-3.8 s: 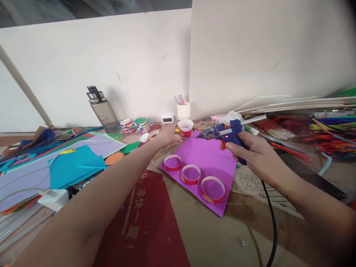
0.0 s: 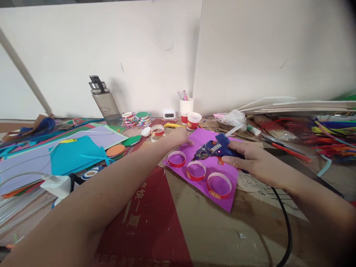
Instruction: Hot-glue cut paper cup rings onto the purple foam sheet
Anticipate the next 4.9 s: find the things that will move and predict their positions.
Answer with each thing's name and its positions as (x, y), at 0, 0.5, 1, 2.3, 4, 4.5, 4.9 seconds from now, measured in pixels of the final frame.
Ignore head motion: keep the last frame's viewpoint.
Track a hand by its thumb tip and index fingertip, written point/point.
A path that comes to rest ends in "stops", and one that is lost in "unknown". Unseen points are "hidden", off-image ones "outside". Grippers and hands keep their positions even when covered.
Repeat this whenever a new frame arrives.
blue hot glue gun: (217, 148) (219, 148) (221, 146) (217, 154) (214, 158) stops
purple foam sheet: (206, 163) (198, 159) (195, 154) stops
left hand: (194, 145)/(186, 144) (180, 148)/(171, 147) (182, 142)/(179, 139) (194, 186)/(198, 156) (198, 186)/(198, 157) stops
right hand: (220, 158)/(217, 157) (222, 158)/(219, 157) (226, 158)/(222, 158) (221, 164)/(223, 165) (219, 168)/(226, 172) (219, 169)/(226, 172) (216, 170)/(224, 173)

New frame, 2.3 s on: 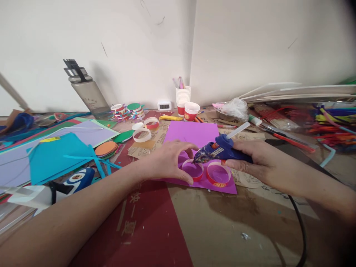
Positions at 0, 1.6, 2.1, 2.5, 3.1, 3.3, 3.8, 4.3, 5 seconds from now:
blue hot glue gun: (219, 150) (216, 155) (214, 155) (214, 156) (213, 159) (211, 159) (216, 161) (210, 159) (209, 157)
right hand: (224, 162)/(226, 162) (221, 167)/(228, 170) (222, 168)/(229, 170) (218, 169)/(227, 171) (220, 173)/(225, 173) (217, 172)/(225, 175) (221, 175)/(233, 179) (215, 172)/(228, 179) (215, 170)/(223, 175)

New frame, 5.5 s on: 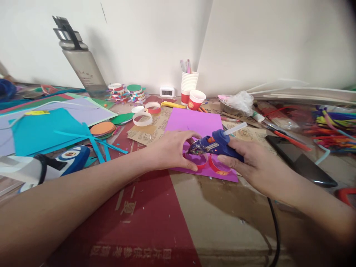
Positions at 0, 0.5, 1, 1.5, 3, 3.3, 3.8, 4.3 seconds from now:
blue hot glue gun: (214, 145) (215, 145) (214, 145) (219, 147) (218, 147) (220, 150) (222, 150) (217, 143)
right hand: (218, 156)/(229, 164) (220, 155)/(228, 163) (218, 155)/(222, 162) (224, 158)/(225, 161) (227, 159)/(226, 162) (229, 162)/(230, 165) (230, 161)/(232, 166) (222, 155)/(226, 161)

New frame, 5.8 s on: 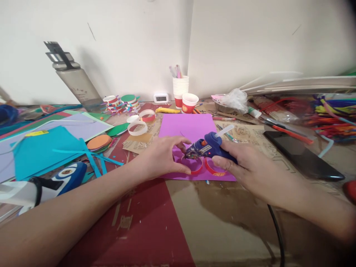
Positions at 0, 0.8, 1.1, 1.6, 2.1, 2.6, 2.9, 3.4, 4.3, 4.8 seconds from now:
blue hot glue gun: (208, 147) (207, 147) (206, 149) (215, 148) (215, 144) (213, 147) (214, 147) (213, 147) (222, 136) (220, 131)
purple foam sheet: (190, 139) (190, 139) (190, 139) (190, 139) (190, 139) (190, 139) (191, 142) (190, 142) (170, 153) (176, 156)
red paper cup ring: (192, 165) (192, 164) (192, 165) (192, 164) (192, 164) (192, 164) (192, 164) (192, 164) (204, 149) (201, 148)
left hand: (193, 173)/(191, 145) (194, 173)/(193, 146) (194, 174)/(191, 146) (194, 174)/(191, 144) (175, 138)/(171, 131) (174, 133)/(172, 124) (183, 126)/(184, 116) (183, 123)/(180, 118) (145, 144)/(131, 144) (199, 152)/(206, 129)
right hand: (213, 157)/(218, 165) (214, 158)/(218, 163) (212, 159)/(214, 164) (222, 159)/(224, 161) (223, 154)/(230, 160) (221, 157)/(229, 164) (221, 157)/(231, 165) (219, 157)/(225, 162) (230, 144)/(228, 144) (229, 140)/(226, 142)

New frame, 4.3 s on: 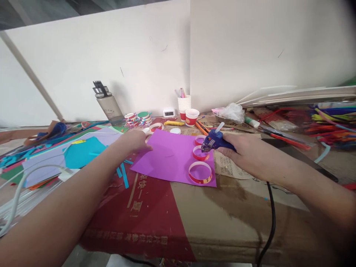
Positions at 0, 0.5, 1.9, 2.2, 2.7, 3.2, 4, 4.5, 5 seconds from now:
left hand: (154, 149)/(144, 149) (197, 156)/(204, 137) (201, 159)/(205, 137) stops
right hand: (220, 147)/(220, 148) (219, 144)/(219, 146) (214, 148)/(215, 150) (214, 149)/(215, 148) (214, 148)/(216, 150) (214, 148)/(217, 148) (215, 149)/(217, 148) (214, 148)/(213, 150) (214, 148)/(213, 149)

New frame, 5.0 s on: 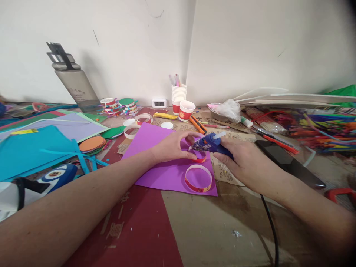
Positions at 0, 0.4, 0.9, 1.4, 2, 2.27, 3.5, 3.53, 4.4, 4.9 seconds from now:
purple foam sheet: (172, 162) (172, 162) (172, 162) (172, 162) (172, 162) (172, 162) (172, 162) (172, 162) (166, 154) (163, 152)
left hand: (198, 160)/(203, 138) (197, 160)/(203, 137) (196, 161)/(203, 137) (196, 159)/(202, 137) (196, 159)/(202, 136) (196, 159)/(202, 137) (196, 159)/(202, 137) (196, 159)/(202, 137) (178, 135)/(178, 127) (178, 138)/(176, 124)
right hand: (216, 151)/(213, 151) (223, 154)/(222, 154) (215, 152)/(215, 154) (214, 153)/(212, 154) (218, 153)/(219, 154) (217, 153)/(217, 154) (217, 153)/(216, 150) (218, 153)/(217, 150) (219, 149)/(220, 150) (220, 150)/(219, 149)

